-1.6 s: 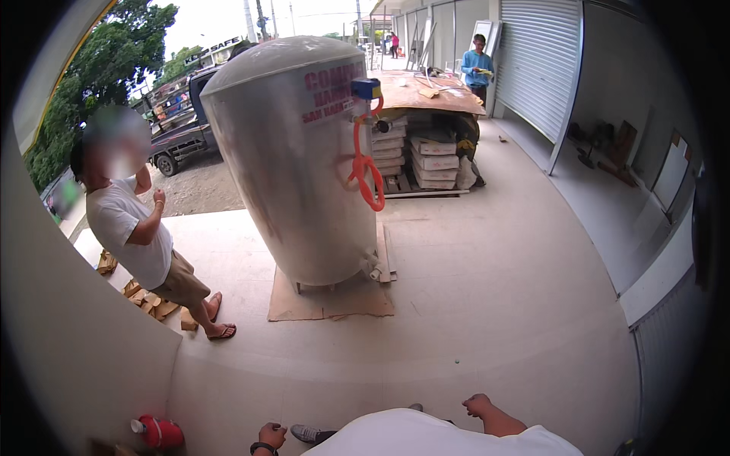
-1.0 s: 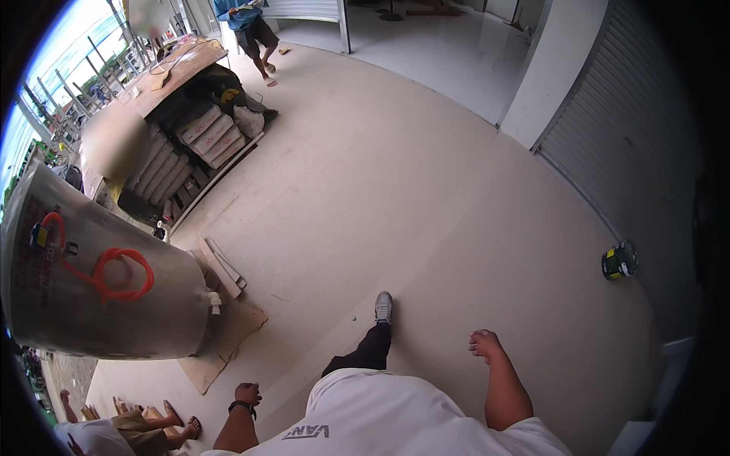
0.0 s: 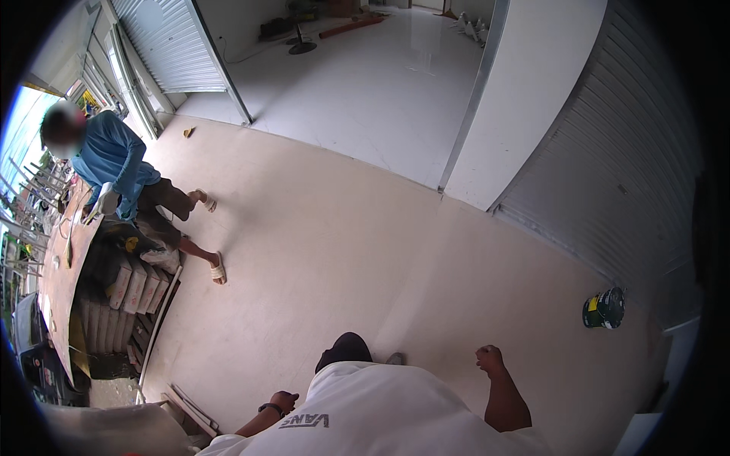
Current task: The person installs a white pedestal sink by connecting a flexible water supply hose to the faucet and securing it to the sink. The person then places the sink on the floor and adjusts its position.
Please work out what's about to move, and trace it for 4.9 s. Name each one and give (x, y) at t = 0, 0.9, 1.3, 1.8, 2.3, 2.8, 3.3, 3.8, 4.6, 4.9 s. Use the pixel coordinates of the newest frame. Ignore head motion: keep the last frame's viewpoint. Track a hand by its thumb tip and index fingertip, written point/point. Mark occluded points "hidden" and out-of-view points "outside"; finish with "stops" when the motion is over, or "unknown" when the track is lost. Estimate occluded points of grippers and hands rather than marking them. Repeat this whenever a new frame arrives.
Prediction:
left hand: (299, 399)/(295, 404) (287, 238)/(287, 253) (447, 270)/(461, 279) (411, 322)/(418, 331) (442, 318)/(446, 315) (419, 340)/(427, 342) (384, 298)/(392, 307) (351, 261)/(357, 274) (267, 157)/(267, 166) (264, 99)/(262, 105)
right hand: (476, 351)/(478, 352) (373, 121)/(376, 124) (361, 140)/(365, 141) (341, 180)/(344, 179) (345, 178)/(347, 176) (354, 171)/(363, 166) (360, 161)/(367, 158) (371, 143)/(376, 144) (390, 119)/(395, 123) (383, 118)/(387, 122)

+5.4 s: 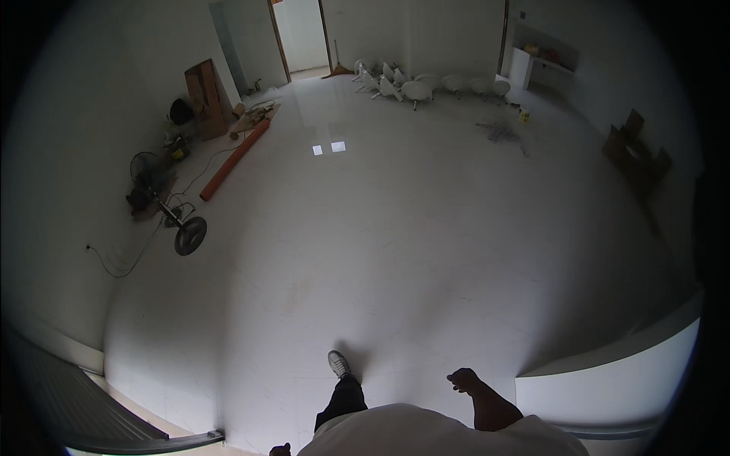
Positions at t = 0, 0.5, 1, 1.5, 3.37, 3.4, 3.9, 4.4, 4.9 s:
left hand: (297, 440)/(290, 441) (295, 292)/(290, 296) (340, 217)/(335, 220) (402, 140)/(395, 148) (499, 151)/(494, 155) (499, 149)/(495, 152) (516, 87)/(511, 88) (528, 123)/(525, 125) (523, 103)/(521, 108)
right hand: (447, 379)/(453, 386) (454, 322)/(456, 329) (469, 231)/(472, 237) (502, 174)/(503, 179) (563, 148)/(564, 151) (564, 148)/(565, 152) (569, 138)/(569, 141) (573, 133)/(574, 137) (554, 98)/(555, 101)

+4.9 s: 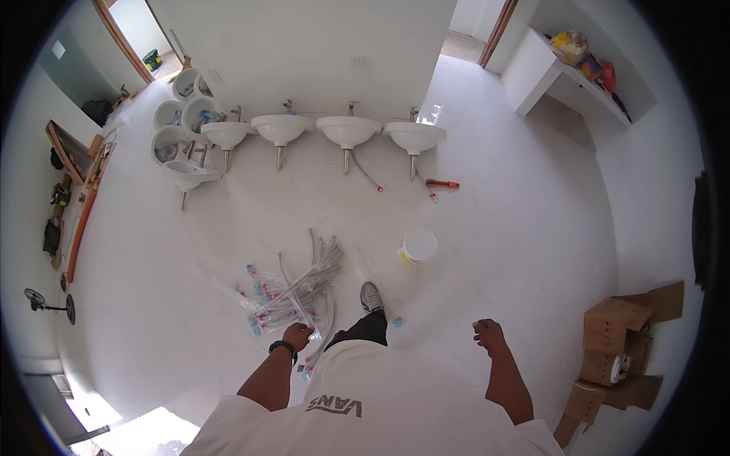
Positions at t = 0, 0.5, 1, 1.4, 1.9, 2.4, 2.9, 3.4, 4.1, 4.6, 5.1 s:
red plastic faucet wrench: (443, 184) (443, 184) (443, 184) (443, 184) (443, 184) (443, 184) (443, 184) (443, 184) (443, 184) (444, 183) (385, 185)
left hand: (311, 328)/(305, 329) (284, 302)/(284, 308) (338, 260)/(329, 265) (377, 175)/(368, 177) (383, 307)/(376, 306) (307, 245)/(305, 253) (338, 262)/(338, 272) (270, 220)/(269, 228) (262, 298)/(261, 306) (345, 329)/(344, 338) (357, 339)/(359, 344)
right hand: (475, 325)/(476, 325) (489, 318)/(490, 320) (507, 266)/(507, 269) (501, 210)/(501, 216) (485, 181)/(486, 185) (422, 134)/(426, 139) (419, 149)/(419, 148) (406, 152)/(411, 156) (419, 198)/(423, 200) (437, 190)/(434, 184) (382, 194)/(384, 188)

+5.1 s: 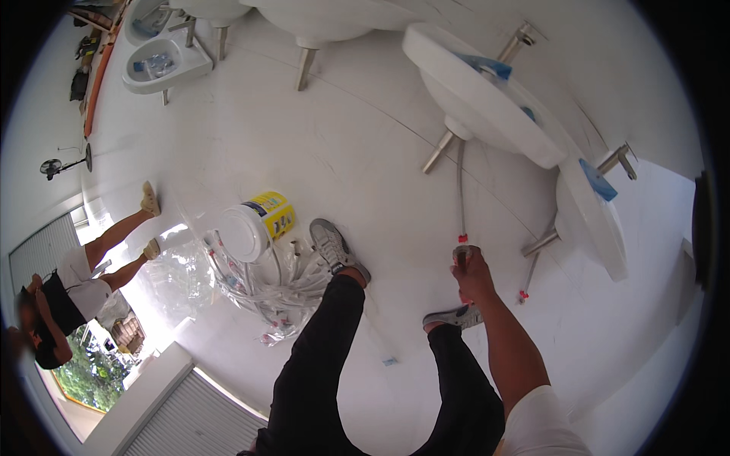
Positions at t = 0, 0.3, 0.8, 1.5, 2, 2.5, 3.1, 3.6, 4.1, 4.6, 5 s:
red plastic faucet wrench: (464, 276) (407, 247) (395, 238) (395, 238) (395, 238) (395, 238) (395, 238) hidden hidden hidden hidden
left hand: (272, 439)/(273, 440) (268, 440)/(270, 442) (260, 398)/(265, 395) (288, 390)/(288, 381) (274, 381)/(272, 372) (264, 378)/(273, 372) (69, 312)/(83, 274) unknown
right hand: (453, 268)/(468, 250) (404, 231)/(428, 219) (525, 324)/(533, 333) (525, 318)/(535, 298) (557, 326)/(564, 304) (552, 366)/(567, 340) (510, 410)/(529, 400) (506, 326)/(514, 330) (476, 95)/(496, 101) outside (103, 19)/(118, 29)

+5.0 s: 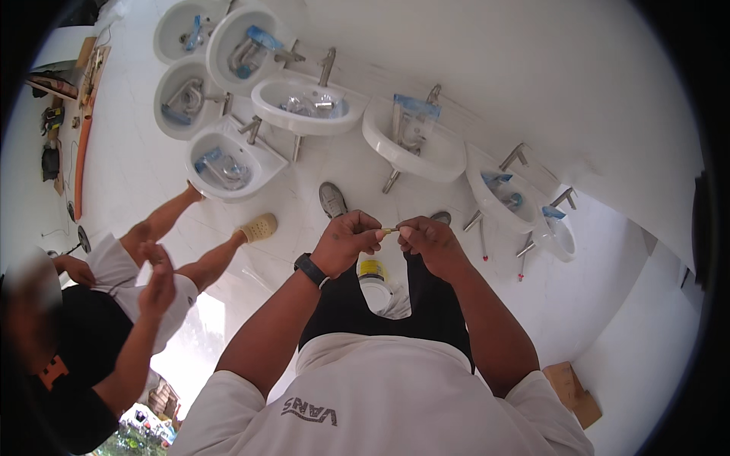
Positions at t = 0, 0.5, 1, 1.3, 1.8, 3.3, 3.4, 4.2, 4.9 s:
brass threaded stud: (390, 230) (410, 184) (418, 194) (416, 222) (402, 270) (394, 259) (394, 259) (391, 259) (388, 258)
small brass nut: hidden hidden hidden hidden hidden (356, 183) (356, 183) (366, 181) (375, 180)
left hand: (382, 231)/(380, 229) (402, 185)/(402, 184) (409, 193)/(408, 189) (409, 207)/(409, 201) (405, 244)/(404, 232) (391, 253)/(400, 245) stops
right hand: (401, 230)/(396, 230) (415, 188)/(412, 185) (425, 198)/(423, 193) (426, 212)/(424, 203) (412, 248)/(411, 238) (370, 187)/(369, 184) (366, 186)/(365, 184) (362, 169)/(360, 164) (380, 180)/(379, 177)

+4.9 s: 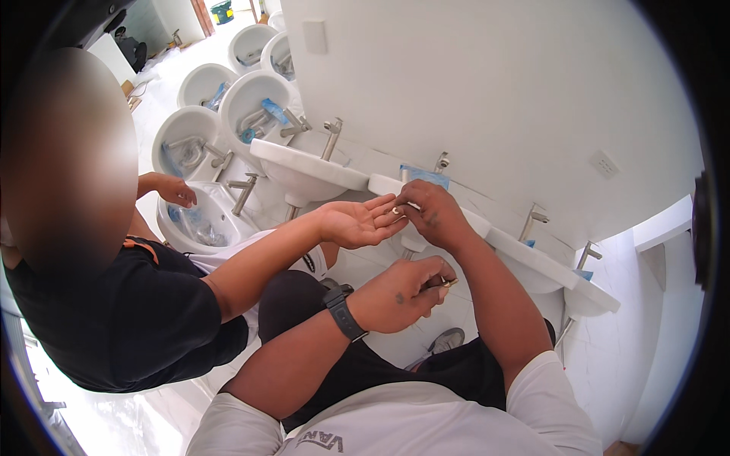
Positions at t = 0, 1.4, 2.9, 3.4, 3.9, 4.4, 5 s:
white sink with faucet and drain pipe: (460, 217) (460, 217) (475, 216) (480, 231) (486, 257) (477, 248) (463, 233)
brass threaded stud: (448, 283) (419, 288) (340, 267) (340, 267) (340, 267) (340, 267) hidden
small brass nut: (398, 210) (444, 215) hidden hidden hidden hidden hidden
left hand: (441, 295)/(449, 285) (414, 275)/(414, 268) (419, 223)/(426, 201) (427, 242)/(431, 221) (430, 262)/(426, 237) (430, 238)/(430, 210) (426, 219)/(427, 193)
right hand: (405, 209)/(404, 204) (450, 214)/(443, 212) (474, 271)/(474, 269) (488, 274)/(488, 274) (480, 282)/(478, 281) (446, 285)/(447, 283) (425, 262)/(421, 260)

